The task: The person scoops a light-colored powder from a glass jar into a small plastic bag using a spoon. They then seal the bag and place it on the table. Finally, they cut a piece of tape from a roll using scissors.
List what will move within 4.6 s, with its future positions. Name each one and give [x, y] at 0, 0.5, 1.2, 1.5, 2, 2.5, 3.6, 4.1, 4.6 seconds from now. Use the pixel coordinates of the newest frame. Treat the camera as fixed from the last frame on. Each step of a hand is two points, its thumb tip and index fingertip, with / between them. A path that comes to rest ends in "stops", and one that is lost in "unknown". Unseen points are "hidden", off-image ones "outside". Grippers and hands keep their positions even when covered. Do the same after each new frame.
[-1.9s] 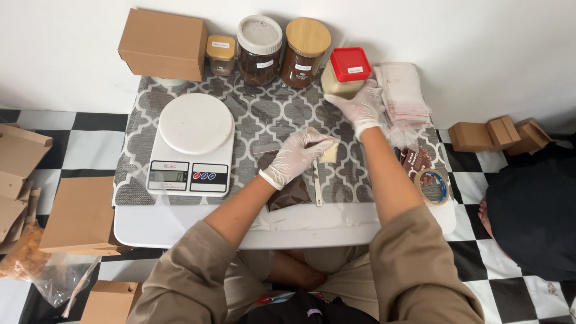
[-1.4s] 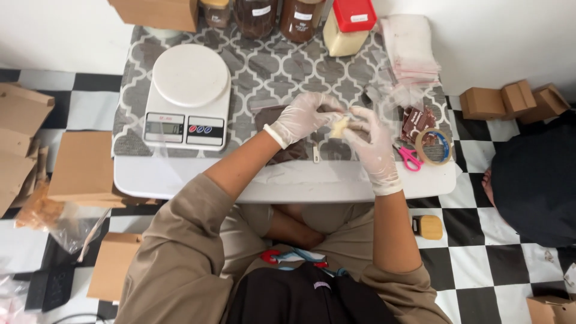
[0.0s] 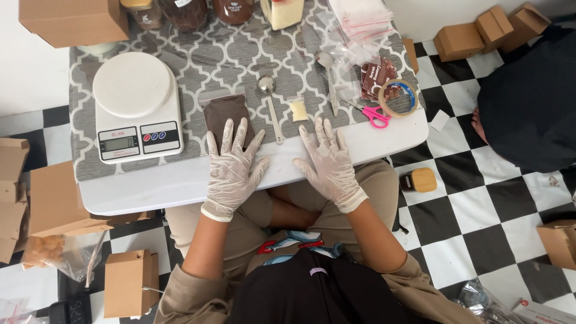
roll of clear tape: [398, 98] [398, 97] [347, 153] [316, 181] [313, 167] [302, 129] [301, 135] [301, 137] [287, 171]
left hand: [266, 162]/[263, 132] [268, 163]/[264, 134] [268, 170]/[260, 144] [285, 200]/[297, 190] [285, 201]/[302, 169] [283, 150]/[294, 118] [285, 150]/[286, 129] [274, 148]/[280, 140] [271, 160]/[280, 149]
right hand: [295, 162]/[301, 128] [392, 117]/[392, 102] [365, 174]/[355, 167] [330, 182]/[323, 183] [324, 169]/[319, 161] [322, 128]/[304, 110] [316, 137]/[309, 128] [315, 137]/[315, 121] [304, 172]/[305, 152]

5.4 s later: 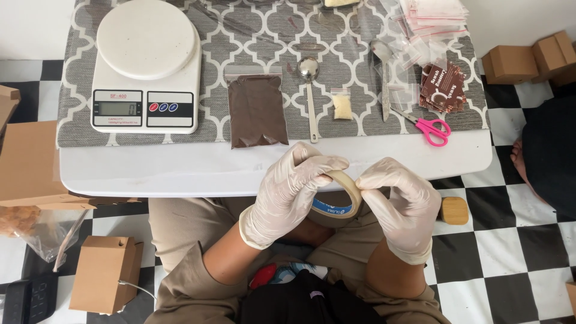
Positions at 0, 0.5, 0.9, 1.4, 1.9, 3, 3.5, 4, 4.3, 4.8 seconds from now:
roll of clear tape: [333, 193] [338, 188] [336, 186] [332, 191] [325, 191] [326, 190] [329, 235] stops
left hand: [329, 174]/[346, 161] [335, 170]/[348, 156] [332, 172]/[346, 158] [334, 173]/[346, 160] [326, 164]/[337, 155] [322, 160]/[327, 154] [329, 235]/[332, 211] [325, 217]/[335, 195] [327, 214]/[336, 196] [330, 211]/[333, 202]
right hand: [359, 187]/[360, 182] [371, 169]/[363, 178] [363, 176]/[358, 170] [356, 179]/[358, 179] [357, 174]/[356, 178] [355, 165]/[352, 164] [331, 211]/[332, 210] [336, 185]/[338, 187] [333, 181]/[337, 184] [323, 176]/[349, 162]

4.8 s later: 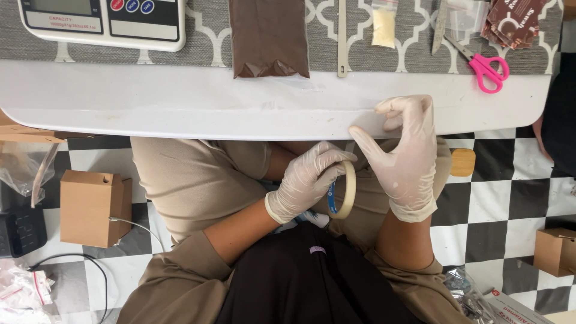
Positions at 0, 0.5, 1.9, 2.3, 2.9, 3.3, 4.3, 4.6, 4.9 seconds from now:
roll of clear tape: [341, 189] [345, 191] [344, 192] [344, 192] [343, 192] [338, 191] [323, 223] [318, 222] [314, 215]
pink-handled scissors: [479, 65] [477, 63] [405, 158] [395, 162] [389, 161] [387, 159] [376, 184] [358, 184] [350, 181]
left hand: [347, 166]/[351, 155] [343, 168]/[354, 159] [342, 170]/[359, 158] [345, 170]/[360, 157] [343, 169]/[359, 159] [342, 168]/[357, 159] [321, 185]/[346, 179] [324, 180]/[347, 174] [318, 185]/[326, 178]
right hand: [348, 127]/[383, 111] [501, 65]/[489, 53] [416, 179]/[396, 160] [401, 186]/[389, 161] [400, 176]/[380, 162] [398, 178]/[379, 159] [349, 193]/[364, 173] [337, 184]/[344, 179] [325, 180]/[340, 174]

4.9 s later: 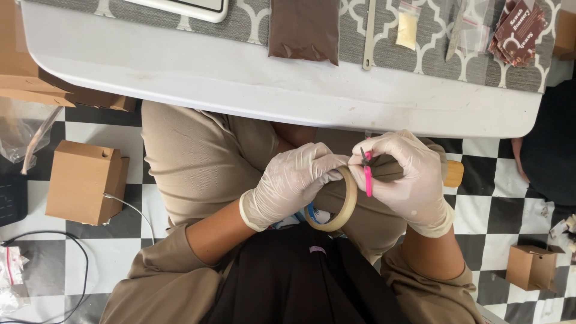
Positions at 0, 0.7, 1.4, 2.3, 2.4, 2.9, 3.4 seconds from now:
roll of clear tape: [330, 198] [313, 172] [311, 172] [311, 178] [310, 178] [306, 178] [306, 194]
pink-handled scissors: [367, 168] [330, 114] [330, 97] [357, 156] [353, 155] [350, 155] [375, 178]
left hand: [337, 170]/[344, 164] [319, 151]/[324, 140] [316, 148]/[321, 139] [315, 157]/[318, 150] [314, 157]/[319, 152] [316, 157]/[323, 146] [315, 167]/[323, 159]
right hand: [347, 163]/[363, 158] [334, 121]/[334, 108] [339, 115]/[334, 84] [357, 180]/[356, 162] [353, 178]/[354, 164] [350, 173]/[345, 155] [366, 195]/[366, 174]

